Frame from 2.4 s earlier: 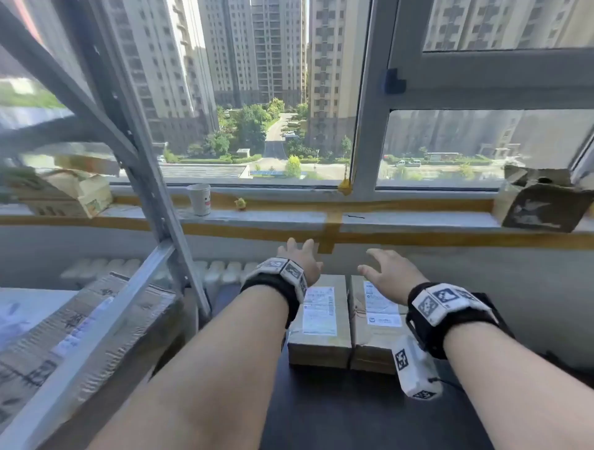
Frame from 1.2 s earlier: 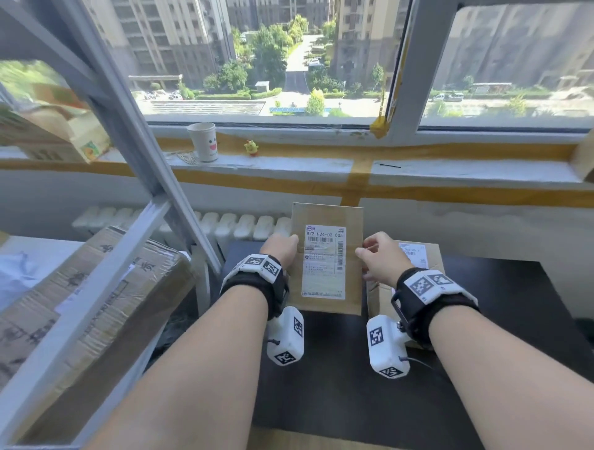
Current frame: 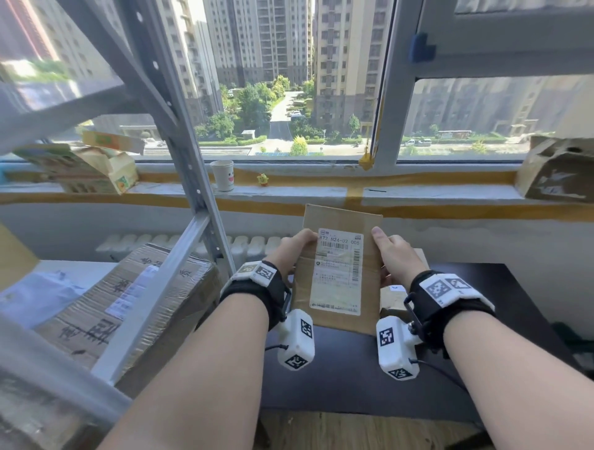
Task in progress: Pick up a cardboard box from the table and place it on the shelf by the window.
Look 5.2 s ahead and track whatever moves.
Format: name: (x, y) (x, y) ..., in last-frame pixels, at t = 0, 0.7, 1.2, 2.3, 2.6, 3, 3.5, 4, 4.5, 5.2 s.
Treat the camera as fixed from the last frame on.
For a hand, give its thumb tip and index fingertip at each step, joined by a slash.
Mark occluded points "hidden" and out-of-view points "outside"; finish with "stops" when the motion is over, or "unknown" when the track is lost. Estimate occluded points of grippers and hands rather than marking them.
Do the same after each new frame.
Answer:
cardboard box with long white label: (338, 269) (332, 369) outside hidden hidden hidden hidden outside outside outside
left hand: (321, 231)/(316, 247) (296, 306)/(287, 306) outside unknown
right hand: (374, 227)/(373, 249) (368, 298)/(353, 324) outside unknown

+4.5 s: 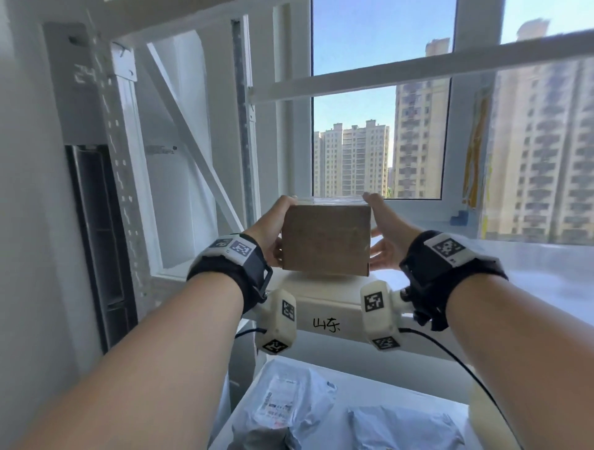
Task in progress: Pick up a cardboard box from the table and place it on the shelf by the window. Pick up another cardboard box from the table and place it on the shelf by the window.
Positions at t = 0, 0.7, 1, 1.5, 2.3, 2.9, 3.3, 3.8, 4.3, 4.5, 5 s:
left hand: (302, 202)/(295, 226) (303, 212)/(301, 236) (303, 204)/(296, 225) (453, 301)/(456, 282) unknown
right hand: (360, 196)/(355, 232) (364, 206)/(361, 243) (382, 216)/(388, 241) (509, 300)/(508, 281) unknown

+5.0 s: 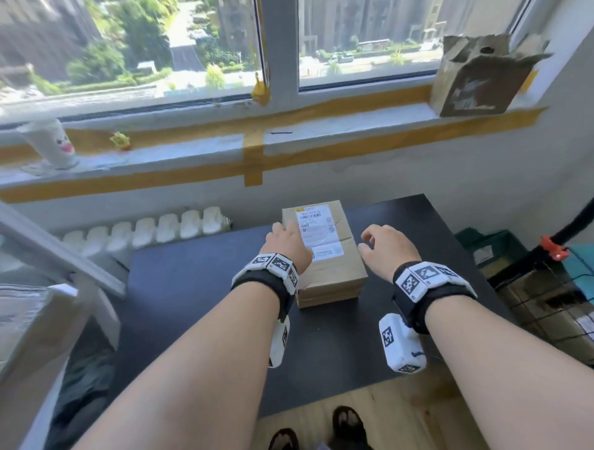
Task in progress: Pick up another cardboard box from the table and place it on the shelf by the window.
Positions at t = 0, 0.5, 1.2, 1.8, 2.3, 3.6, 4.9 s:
cardboard box with yellow-logo label: (324, 251) (324, 249) (328, 246) (320, 243) (307, 280) outside hidden
left hand: (303, 245)/(295, 230) (302, 236)/(285, 239) (302, 219)/(287, 240) (288, 208)/(274, 233) (264, 239)/(255, 262) unknown
right hand: (363, 242)/(363, 239) (341, 226)/(349, 225) (344, 204)/(342, 227) (335, 200)/(339, 220) (325, 235)/(321, 253) outside unknown

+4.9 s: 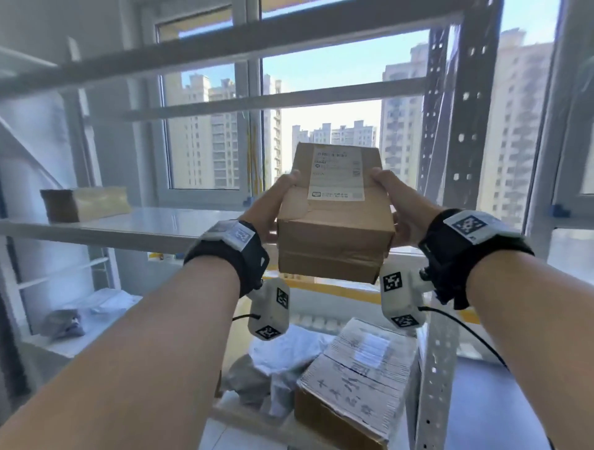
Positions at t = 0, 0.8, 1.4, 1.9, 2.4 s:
left hand: (307, 172)/(316, 191) (314, 188)/(316, 194) (316, 192)/(319, 202) (305, 183)/(303, 200) (302, 206)/(295, 195)
right hand: (368, 169)/(358, 201) (359, 180)/(353, 201) (362, 190)/(362, 208) (371, 189)/(367, 208) (320, 203)/(346, 186)

